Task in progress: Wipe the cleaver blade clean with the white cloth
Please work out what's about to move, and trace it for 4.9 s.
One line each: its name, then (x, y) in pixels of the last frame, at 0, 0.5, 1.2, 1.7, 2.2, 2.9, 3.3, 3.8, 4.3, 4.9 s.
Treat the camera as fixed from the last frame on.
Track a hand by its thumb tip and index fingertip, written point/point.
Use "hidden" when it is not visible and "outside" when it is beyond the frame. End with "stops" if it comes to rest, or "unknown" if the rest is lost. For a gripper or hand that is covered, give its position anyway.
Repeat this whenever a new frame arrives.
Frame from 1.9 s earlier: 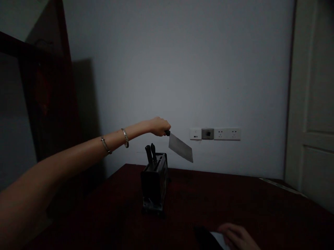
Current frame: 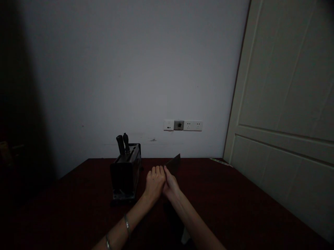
steel cleaver with black handle: (172, 167) (173, 167) (174, 161) (180, 168) (180, 175) (181, 179) (182, 183) (181, 183) (181, 162) (182, 181)
white and black cloth: (184, 235) (184, 235) (184, 235) (185, 217) (187, 215) (166, 157) (179, 164) (180, 163) (186, 174) (179, 161)
left hand: (159, 175)/(161, 169) (160, 177)/(163, 169) (171, 210)/(175, 183) (178, 243)/(186, 224) (188, 243)/(190, 220) (163, 154)/(164, 156) (180, 167)/(181, 164) (180, 168)/(178, 159) (186, 184)/(185, 171) (180, 167)/(178, 156)
right hand: (163, 166)/(162, 169) (165, 165)/(162, 170) (172, 166)/(170, 173) (184, 171)/(182, 179) (186, 178)/(184, 188) (188, 182)/(187, 190) (187, 184)/(185, 193) (187, 184)/(185, 193) (191, 184)/(188, 192) (188, 184)/(187, 193)

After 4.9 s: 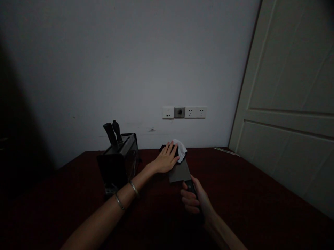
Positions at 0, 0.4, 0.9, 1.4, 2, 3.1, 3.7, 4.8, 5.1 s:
steel cleaver with black handle: (182, 174) (180, 148) (182, 173) (187, 174) (188, 174) (179, 143) (179, 170) (180, 171) (180, 154)
white and black cloth: (178, 151) (187, 164) (178, 148) (183, 156) (185, 157) (192, 164) (178, 136) (175, 151) (185, 174)
left hand: (179, 157)/(177, 145) (188, 177)/(188, 160) (179, 155)/(178, 145) (184, 165)/(183, 151) (185, 167)/(185, 151) (195, 177)/(199, 157) (182, 143)/(181, 129) (169, 156)/(177, 147) (178, 183)/(191, 172)
right hand: (190, 177)/(188, 188) (193, 177)/(191, 186) (190, 178)/(190, 189) (192, 176)/(191, 187) (193, 175)/(192, 187) (200, 179)/(192, 192) (190, 178)/(190, 196) (190, 177)/(189, 194) (195, 176)/(190, 192)

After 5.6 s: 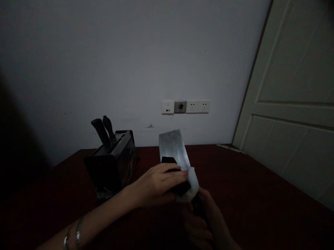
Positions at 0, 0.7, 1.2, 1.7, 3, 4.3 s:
steel cleaver with black handle: (177, 154) (173, 149) (175, 148) (180, 185) (182, 177) (184, 170)
white and black cloth: (184, 183) (183, 174) (184, 173) (183, 166) (176, 150) (177, 215)
left hand: (173, 190)/(191, 177) (172, 178)/(187, 165) (172, 176)/(186, 162) (173, 174)/(186, 160) (170, 160)/(178, 144) (160, 221)/(184, 201)
right hand: (197, 188)/(192, 210) (193, 189)/(190, 212) (193, 187)/(191, 211) (193, 190)/(192, 212) (193, 185)/(194, 206) (197, 181)/(197, 201)

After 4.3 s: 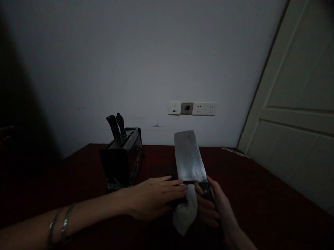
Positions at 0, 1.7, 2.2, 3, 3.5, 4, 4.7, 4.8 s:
steel cleaver with black handle: (191, 167) (180, 169) (180, 168) (176, 165) (171, 167) (173, 168) (167, 162) (167, 163)
white and black cloth: (184, 206) (182, 239) stops
left hand: (169, 210)/(191, 193) (179, 235)/(188, 232) (169, 202)/(178, 197) (171, 179)/(179, 189) (166, 172)/(176, 190) (163, 169)/(171, 194) (158, 166)/(163, 189) (158, 166)/(162, 189)
right hand: (204, 177)/(203, 195) (186, 175)/(180, 187) (179, 174)/(174, 183) (173, 173)/(168, 180) (171, 175)/(166, 183) (178, 180)/(171, 192) (176, 245)/(168, 223) outside/(168, 224)

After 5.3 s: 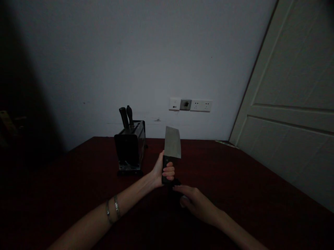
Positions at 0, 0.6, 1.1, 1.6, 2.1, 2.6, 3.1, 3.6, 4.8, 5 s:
steel cleaver with black handle: (172, 149) (171, 151) (173, 155) (175, 158) (176, 150) (174, 165) (175, 152) (176, 163) (173, 146) (174, 141)
white and black cloth: (182, 199) (196, 155) (191, 130) (176, 141) (176, 171) (174, 151) (176, 170) (176, 146) (173, 170) (173, 159)
left hand: (164, 152)/(166, 165) (163, 156)/(163, 170) (165, 161)/(165, 176) (166, 165)/(167, 180) (165, 169)/(166, 187) (166, 170)/(166, 188) (168, 170)/(166, 187) (169, 170)/(166, 190) (164, 164)/(165, 185) (166, 163)/(165, 184)
right hand: (183, 199)/(172, 189) (203, 146)/(198, 145) (190, 131)/(189, 128) (185, 147)/(172, 140) (186, 177)/(167, 169) (183, 155)/(168, 149) (186, 174)/(169, 167) (180, 151)/(170, 147) (177, 174)/(163, 165) (180, 161)/(165, 156)

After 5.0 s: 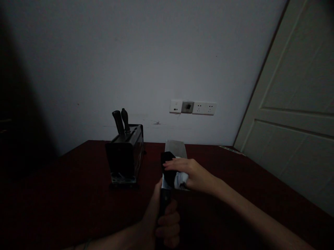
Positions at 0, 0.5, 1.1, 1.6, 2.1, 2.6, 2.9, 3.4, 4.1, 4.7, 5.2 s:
steel cleaver with black handle: (176, 153) (178, 183) (182, 184) (171, 181) (169, 175) (179, 179) (173, 175) (182, 181) (172, 168) (176, 169) (174, 178)
white and black cloth: (174, 174) (174, 162) (179, 153) (181, 168) (184, 170) (193, 153) (191, 168) (197, 154) (197, 192) (190, 142) (179, 158)
left hand: (165, 180)/(164, 212) (168, 186)/(165, 221) (172, 189)/(167, 226) (167, 183)/(163, 217) (161, 181)/(162, 211) (168, 188)/(163, 228) (165, 182)/(161, 219) (171, 190)/(162, 236) (164, 180)/(162, 214) (164, 181)/(162, 219) (164, 181)/(162, 220)
right hand: (182, 178)/(164, 172) (184, 166)/(165, 160) (190, 160)/(172, 152) (191, 172)/(174, 164) (194, 177)/(176, 168) (207, 162)/(186, 150) (201, 175)/(183, 166) (208, 161)/(190, 152) (202, 197)/(184, 185) (205, 149)/(183, 138) (188, 165)/(171, 154)

